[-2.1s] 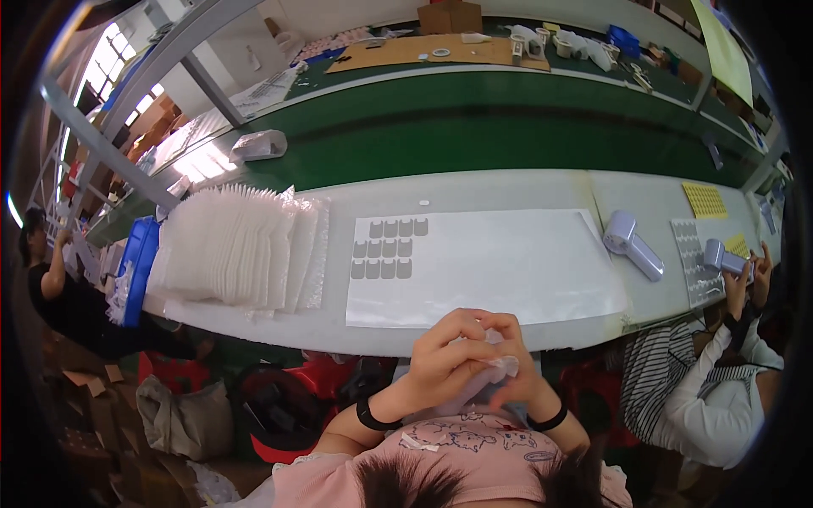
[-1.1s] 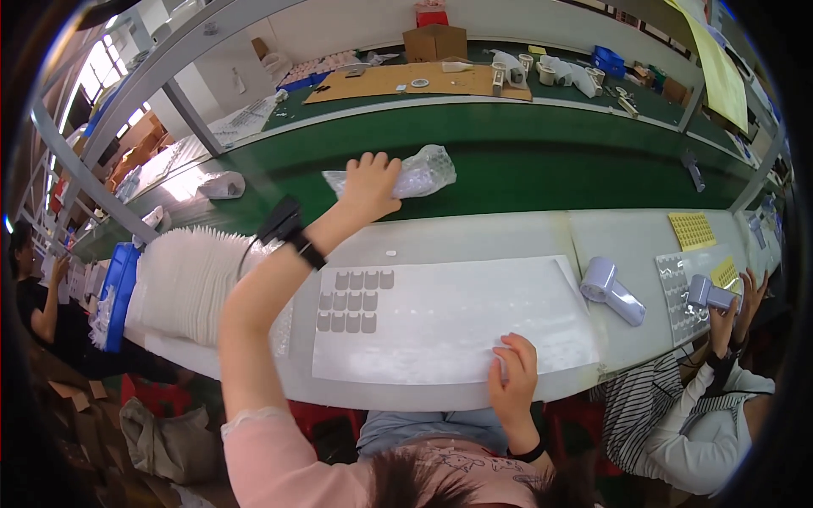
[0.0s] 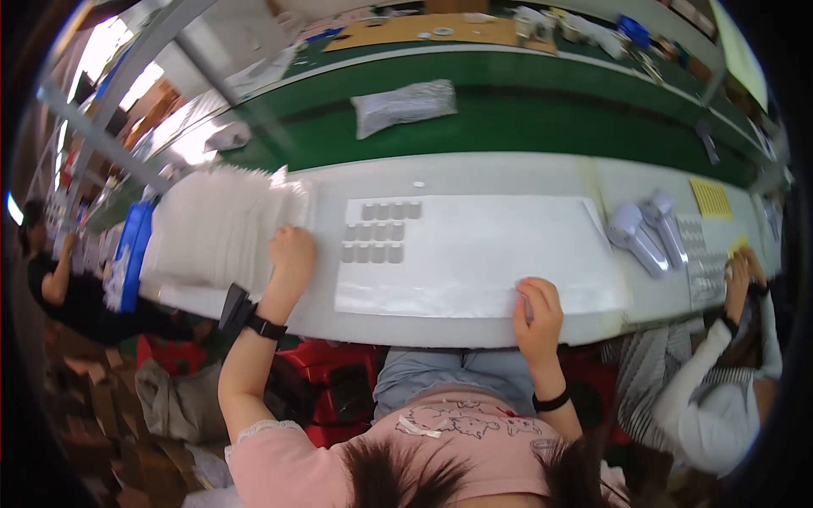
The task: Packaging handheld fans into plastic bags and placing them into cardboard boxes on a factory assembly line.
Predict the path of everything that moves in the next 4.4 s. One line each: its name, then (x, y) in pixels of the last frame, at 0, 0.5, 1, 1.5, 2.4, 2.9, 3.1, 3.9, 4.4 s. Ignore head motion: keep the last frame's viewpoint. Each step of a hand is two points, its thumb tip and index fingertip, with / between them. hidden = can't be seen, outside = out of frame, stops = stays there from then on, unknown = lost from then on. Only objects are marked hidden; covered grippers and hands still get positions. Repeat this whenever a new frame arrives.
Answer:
lavender handheld fan: (636, 237) (636, 237) (626, 229) (566, 286) (514, 297) (519, 296) (511, 290) (543, 262) (574, 267)
clear bubble bag: (295, 213) (441, 229) (445, 248) (436, 241) (435, 270) (435, 269) (436, 271) (473, 299) (521, 314)
left hand: (302, 244)/(299, 242) (420, 279)/(424, 275) (493, 302)/(493, 278) (461, 287)/(455, 283) (475, 277)/(475, 278) (511, 312)/(523, 270) (500, 307)/(510, 254) (531, 289)/(526, 244) (507, 269)/(493, 271)
right hand: (523, 299)/(522, 289) (545, 303)/(545, 293) (634, 255)/(646, 231) (562, 296)/(545, 284) (524, 327)/(534, 291) (539, 325)/(531, 287) (564, 279)/(551, 267) (548, 279)/(550, 263) (558, 280)/(573, 239)

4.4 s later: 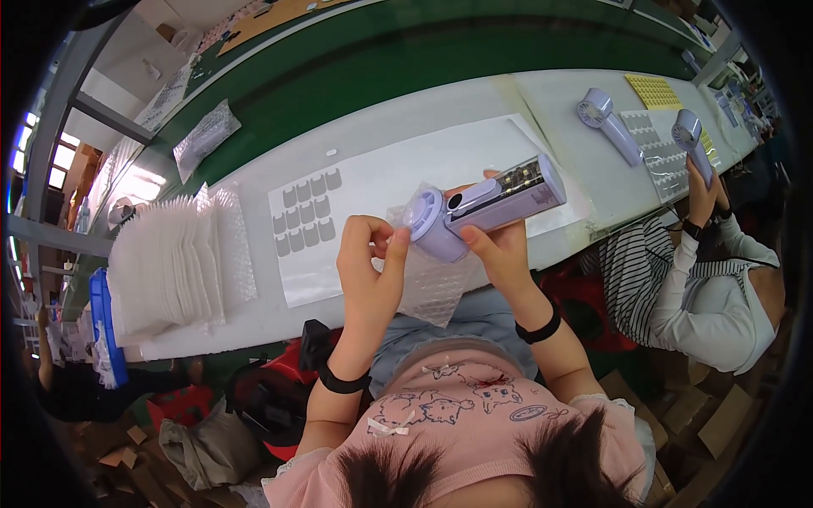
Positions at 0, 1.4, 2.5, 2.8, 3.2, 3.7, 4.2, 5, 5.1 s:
lavender handheld fan: (483, 207) (403, 202) (446, 180) (463, 174) (384, 273) (370, 38) (354, 58) stops
clear bubble bag: (429, 277) (418, 237) (454, 223) (448, 211) (381, 284) (369, 38) (354, 58) stops
lavender handheld fan: (608, 124) (608, 124) (608, 124) (608, 124) (608, 124) (608, 124) (608, 124) (568, 141) (566, 141)
clear bubble bag: hidden hidden hidden hidden (210, 264) (239, 215) (239, 218) (363, 204) (367, 204)
left hand: (401, 231)/(388, 236) (439, 246)/(329, 171) (454, 220)/(428, 165) (440, 218)/(433, 199) (415, 203)/(410, 195) (273, 255)/(256, 242) (262, 263)/(253, 244) (439, 239)/(424, 206) (435, 248)/(424, 217)
right hand: (461, 231)/(476, 175) (445, 229)/(451, 178) (436, 233)/(441, 122) (455, 217)/(461, 125) (421, 224)/(404, 172) (383, 22)/(388, 20) (374, 42)/(393, 26) (568, 147)/(572, 116) (571, 152)/(577, 113)

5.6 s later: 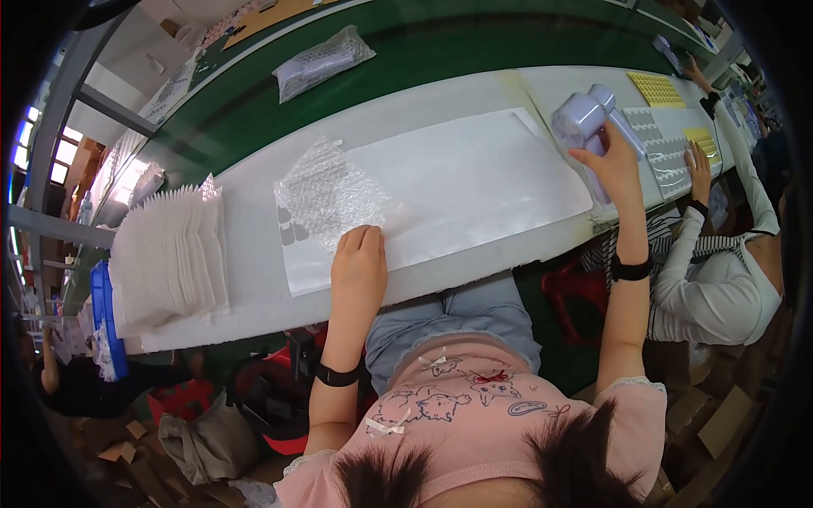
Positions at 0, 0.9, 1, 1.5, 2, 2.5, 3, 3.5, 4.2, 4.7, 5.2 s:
lavender handheld fan: (586, 140) (441, 204) (430, 210) (448, 223) (422, 223) (437, 208) (437, 188) (453, 188) (395, 249) (364, 282) (355, 251)
clear bubble bag: (340, 197) (347, 222) (347, 220) (349, 216) (344, 218) (351, 223) (357, 218) (378, 212) (365, 268) (321, 294) (361, 274)
left hand: (383, 245)/(378, 233) (381, 225)/(375, 226) (384, 224)/(379, 225) (387, 226)/(379, 226) (420, 240)/(406, 215) (438, 235)/(396, 176) (428, 224)/(389, 176) (395, 224)/(388, 224) (376, 247)/(381, 249) (332, 273)/(346, 274) (432, 300)/(342, 218)
right hand: (573, 159)/(589, 119) (431, 206)/(431, 182) (424, 205)/(423, 188) (451, 257)/(464, 209) (436, 261)/(448, 219) (451, 206)/(440, 195) (436, 217)/(446, 170) (440, 212)/(475, 143) (433, 293)/(438, 208) (412, 311)/(401, 229) (420, 268)/(410, 187)

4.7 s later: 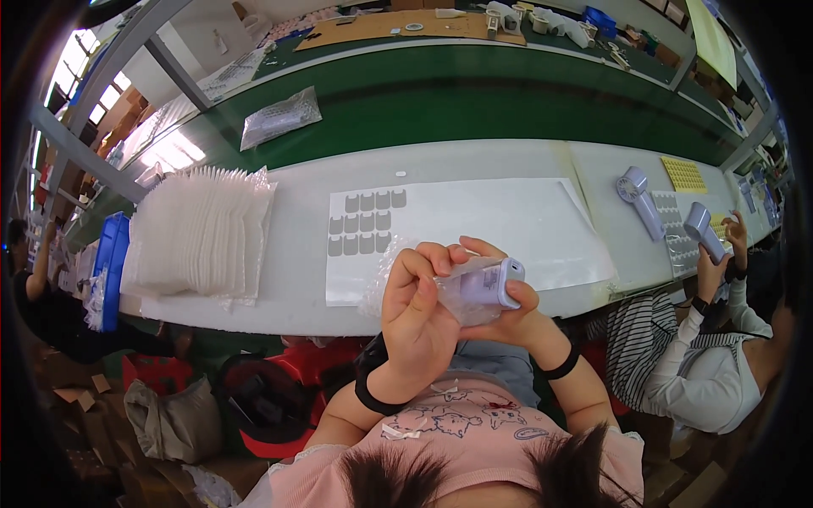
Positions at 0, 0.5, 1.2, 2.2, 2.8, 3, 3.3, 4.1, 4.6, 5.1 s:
lavender handheld fan: (485, 284) (476, 260) (468, 279) (475, 70) (467, 76) (484, 74) stops
clear bubble bag: (447, 287) (481, 278) (469, 286) (478, 69) (470, 74) (484, 74) stops
lavender handheld fan: (639, 201) (639, 201) (639, 201) (639, 201) (639, 201) (639, 201) (639, 201) (549, 233) (537, 233) (560, 232)
clear bubble bag: hidden hidden hidden (254, 225) (318, 185) (397, 189) (423, 236) (427, 224) (454, 262) (408, 250)
left hand: (425, 279)/(432, 284) (487, 326)/(438, 235) (484, 299)/(486, 263) (262, 265)/(254, 255) (295, 249)/(293, 242) (384, 260)/(388, 246) (416, 284)/(420, 260) (448, 274)/(451, 264) (387, 261)/(396, 244) (467, 293)/(449, 275)
right hand: (456, 337)/(473, 259) (477, 298)/(490, 224) (507, 248)/(513, 262) (468, 75)/(455, 65) (448, 112)/(437, 86) (506, 202)/(490, 163) (605, 229)/(613, 192) (552, 253)/(553, 242) (533, 242)/(529, 240) (555, 241)/(547, 240)

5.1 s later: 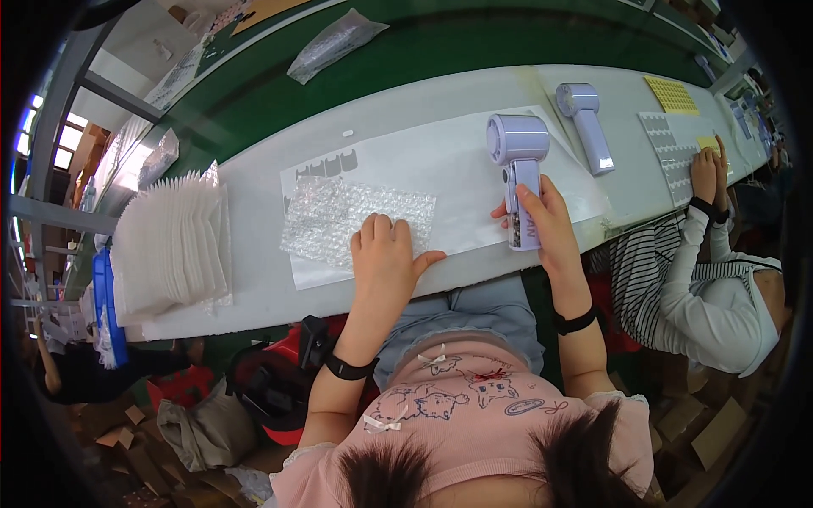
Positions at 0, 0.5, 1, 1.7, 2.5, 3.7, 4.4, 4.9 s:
lavender handheld fan: (521, 175) (434, 198) (441, 246) (418, 255) (416, 249) (435, 227) (443, 231) (436, 225)
clear bubble bag: (358, 222) (347, 223) (342, 228) (335, 230) (328, 213) (339, 217) (355, 198) (411, 171)
left hand: (430, 256)/(407, 240) (398, 241)/(394, 237) (381, 231)/(377, 233) (418, 266)/(412, 216) (415, 263)/(419, 213) (382, 224)/(377, 224) (441, 250)/(434, 197) (433, 233)/(401, 178)
right hand: (518, 187)/(509, 186) (437, 217)/(438, 201) (466, 277)/(463, 255) (448, 246)/(435, 226) (435, 272)/(425, 216) (463, 261)/(453, 206) (482, 206)/(468, 201) (443, 222)/(445, 223)

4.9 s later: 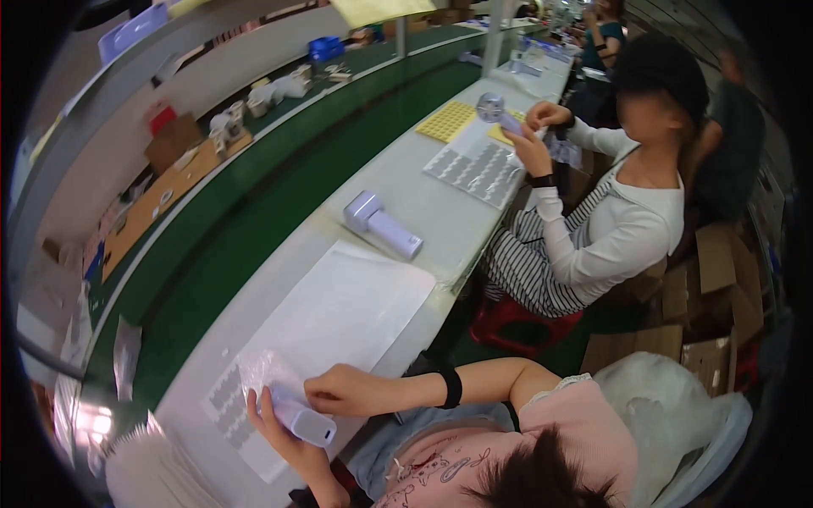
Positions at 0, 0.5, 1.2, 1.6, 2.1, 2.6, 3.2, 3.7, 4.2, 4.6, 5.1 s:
lavender handheld fan: (300, 418) (330, 409) (353, 411) (324, 388) (318, 388) (310, 412) (288, 412) (299, 412) (294, 404) (308, 410) (291, 432)
clear bubble bag: (269, 378) (282, 378) (293, 374) (276, 391) (279, 392) (327, 416) (317, 411) (332, 421) (331, 419) (335, 418) (319, 435)
left hand: (313, 410)/(265, 389) (343, 413)/(312, 390) (358, 419)/(335, 387) (340, 406)/(288, 382) (306, 411)/(300, 404) (354, 416)/(260, 402) (327, 407)/(262, 403) (332, 407)/(285, 406) (315, 413)/(290, 405) (320, 420)/(309, 411) (293, 444)/(292, 435)
right hand: (314, 399)/(318, 397) (321, 374)/(319, 375) (315, 379)/(319, 380) (333, 410)/(304, 372) (326, 412)/(300, 365) (333, 432)/(286, 383) (321, 403)/(322, 398) (307, 411)/(313, 407) (308, 407)/(317, 398) (313, 393)/(316, 385) (292, 403)/(298, 397)

